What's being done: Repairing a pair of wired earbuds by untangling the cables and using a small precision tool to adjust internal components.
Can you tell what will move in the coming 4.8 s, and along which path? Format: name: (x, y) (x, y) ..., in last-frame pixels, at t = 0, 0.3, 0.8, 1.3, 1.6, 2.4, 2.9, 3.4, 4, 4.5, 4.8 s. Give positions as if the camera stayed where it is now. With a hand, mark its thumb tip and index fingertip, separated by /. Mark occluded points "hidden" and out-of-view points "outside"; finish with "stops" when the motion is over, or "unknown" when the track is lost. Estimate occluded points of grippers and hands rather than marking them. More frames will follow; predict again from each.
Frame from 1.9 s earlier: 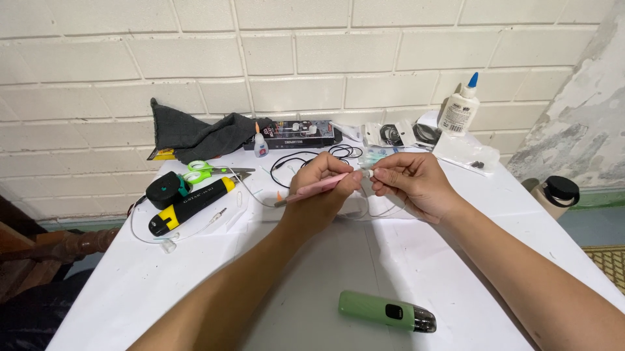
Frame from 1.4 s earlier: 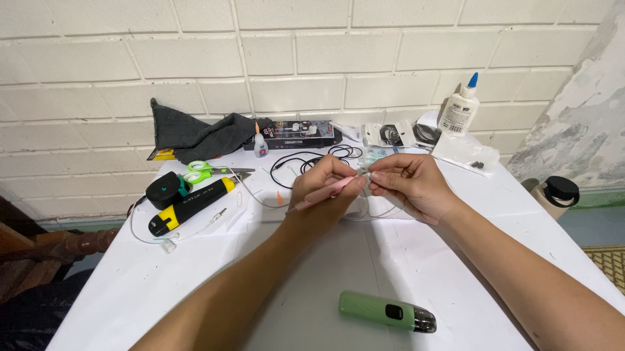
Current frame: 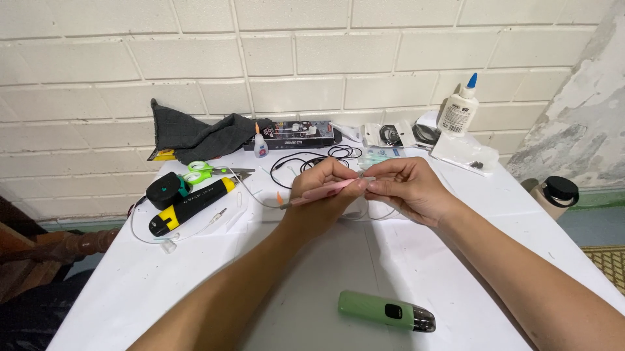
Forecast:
pink precision tool: (323, 191) (322, 191) (325, 191) (325, 191) (325, 191) (330, 195) (331, 206) (338, 211) (332, 204) stops
left hand: (361, 190)/(355, 176) (357, 190)/(352, 173) (360, 194)/(355, 175) (360, 190)/(353, 173) (356, 195)/(353, 177) (361, 197)/(362, 176) (369, 190)/(365, 185) (370, 192)/(368, 186) (359, 202)/(361, 193) (363, 201)/(363, 184) (366, 201)/(365, 184)
right hand: (368, 186)/(364, 174) (380, 172)/(376, 161) (379, 178)/(374, 167) (377, 177)/(374, 167) (375, 179)/(373, 169) (371, 182)/(369, 170) (381, 170)/(379, 164) (377, 174)/(367, 171) (378, 175)/(373, 174) (377, 167)/(370, 168) (375, 165)/(369, 169)

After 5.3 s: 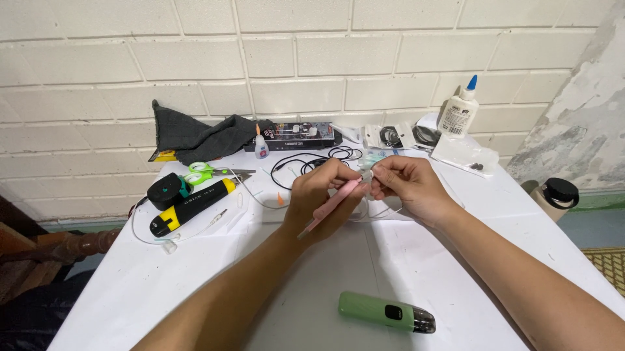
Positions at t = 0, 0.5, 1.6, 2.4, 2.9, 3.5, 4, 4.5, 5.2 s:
left hand: (369, 198)/(365, 175) (361, 196)/(361, 183) (365, 200)/(364, 180) (363, 206)/(365, 178) (359, 199)/(360, 179) (360, 199)/(363, 184) (366, 199)/(362, 178) (355, 200)/(363, 187) (352, 207)/(362, 181)
right hand: (374, 168)/(369, 175) (374, 168)/(369, 173) (371, 174)/(362, 179) (372, 171)/(365, 186) (378, 165)/(372, 180) (375, 170)/(368, 188) stops

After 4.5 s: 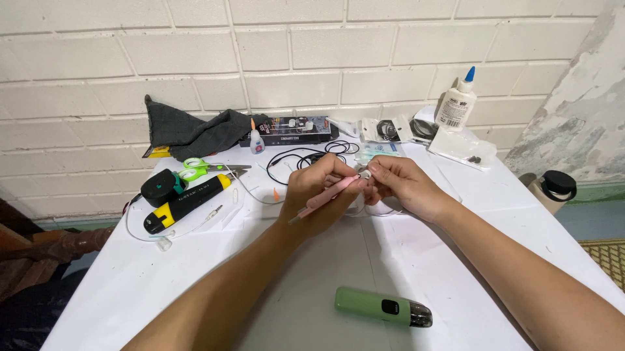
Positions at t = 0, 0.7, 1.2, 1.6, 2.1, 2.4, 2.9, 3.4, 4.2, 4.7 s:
left hand: (351, 195)/(360, 181) (349, 202)/(359, 175) (351, 198)/(359, 170) (353, 199)/(358, 170) (353, 201)/(359, 177) (353, 200)/(358, 177) (354, 197)/(359, 178) (362, 189)/(356, 176) stops

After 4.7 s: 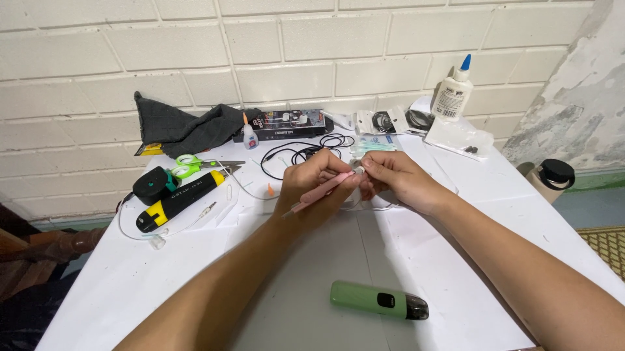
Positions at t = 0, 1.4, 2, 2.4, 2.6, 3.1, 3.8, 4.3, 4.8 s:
left hand: (357, 178)/(352, 168) (355, 180)/(347, 170) (355, 181)/(348, 170) (359, 186)/(353, 173) (357, 183)/(351, 170) (356, 182)/(350, 169) (354, 182)/(347, 170) (352, 189)/(350, 173) (355, 182)/(348, 169)

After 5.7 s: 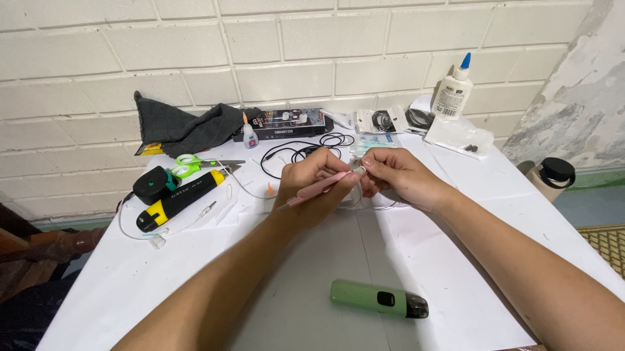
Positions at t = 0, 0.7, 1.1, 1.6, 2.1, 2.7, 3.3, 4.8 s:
pink precision tool: (317, 187) (318, 187) (319, 188) (320, 188) (320, 189) (319, 189) (321, 190) (419, 283)
white wired earbuds: (359, 171) (359, 172) (359, 172) (359, 173) (359, 174) (363, 165) (359, 171) (284, 192)
left hand: (354, 183)/(345, 172) (354, 177)/(346, 169) (356, 180)/(347, 171) (357, 180)/(348, 172) (359, 181)/(349, 175) (357, 183)/(348, 175) (357, 182)/(348, 173) (416, 240)/(402, 243)
right hand: (363, 159)/(361, 177) (361, 162)/(359, 179) (360, 162)/(358, 179) (360, 163)/(358, 180) (360, 164)/(360, 181) (366, 154)/(363, 168) (361, 161)/(359, 177) (312, 199)/(322, 194)

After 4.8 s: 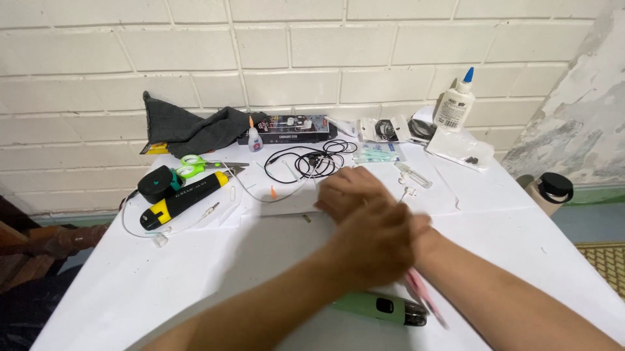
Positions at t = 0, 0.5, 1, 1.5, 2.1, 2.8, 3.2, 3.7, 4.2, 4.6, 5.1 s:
pink precision tool: (420, 291) (441, 277) (325, 172) (344, 176) (343, 185) (353, 189) (353, 191) (355, 193) (349, 198) (352, 192) (350, 190)
white wired earbuds: (293, 193) (293, 193) (356, 164) (349, 187) (353, 176) (350, 182) (350, 184) (349, 186) stops
left hand: (418, 247)/(404, 250) (424, 262)/(413, 251) (334, 161)/(319, 166) (348, 174)/(345, 167) (347, 178)/(345, 176) (347, 188)/(347, 181) (347, 191)/(348, 183) (343, 194)/(347, 184) (344, 184)/(346, 182) (341, 182)/(340, 191) (341, 188)/(344, 183)
right hand: (316, 203)/(326, 199) (306, 201)/(308, 205) (363, 157)/(361, 160) (352, 172)/(342, 172) (363, 186)/(359, 157) (405, 176)/(395, 167) (407, 170)/(398, 162) (402, 180)/(398, 177) (351, 270)/(363, 232) (359, 305)/(355, 254) (399, 179)/(391, 172)

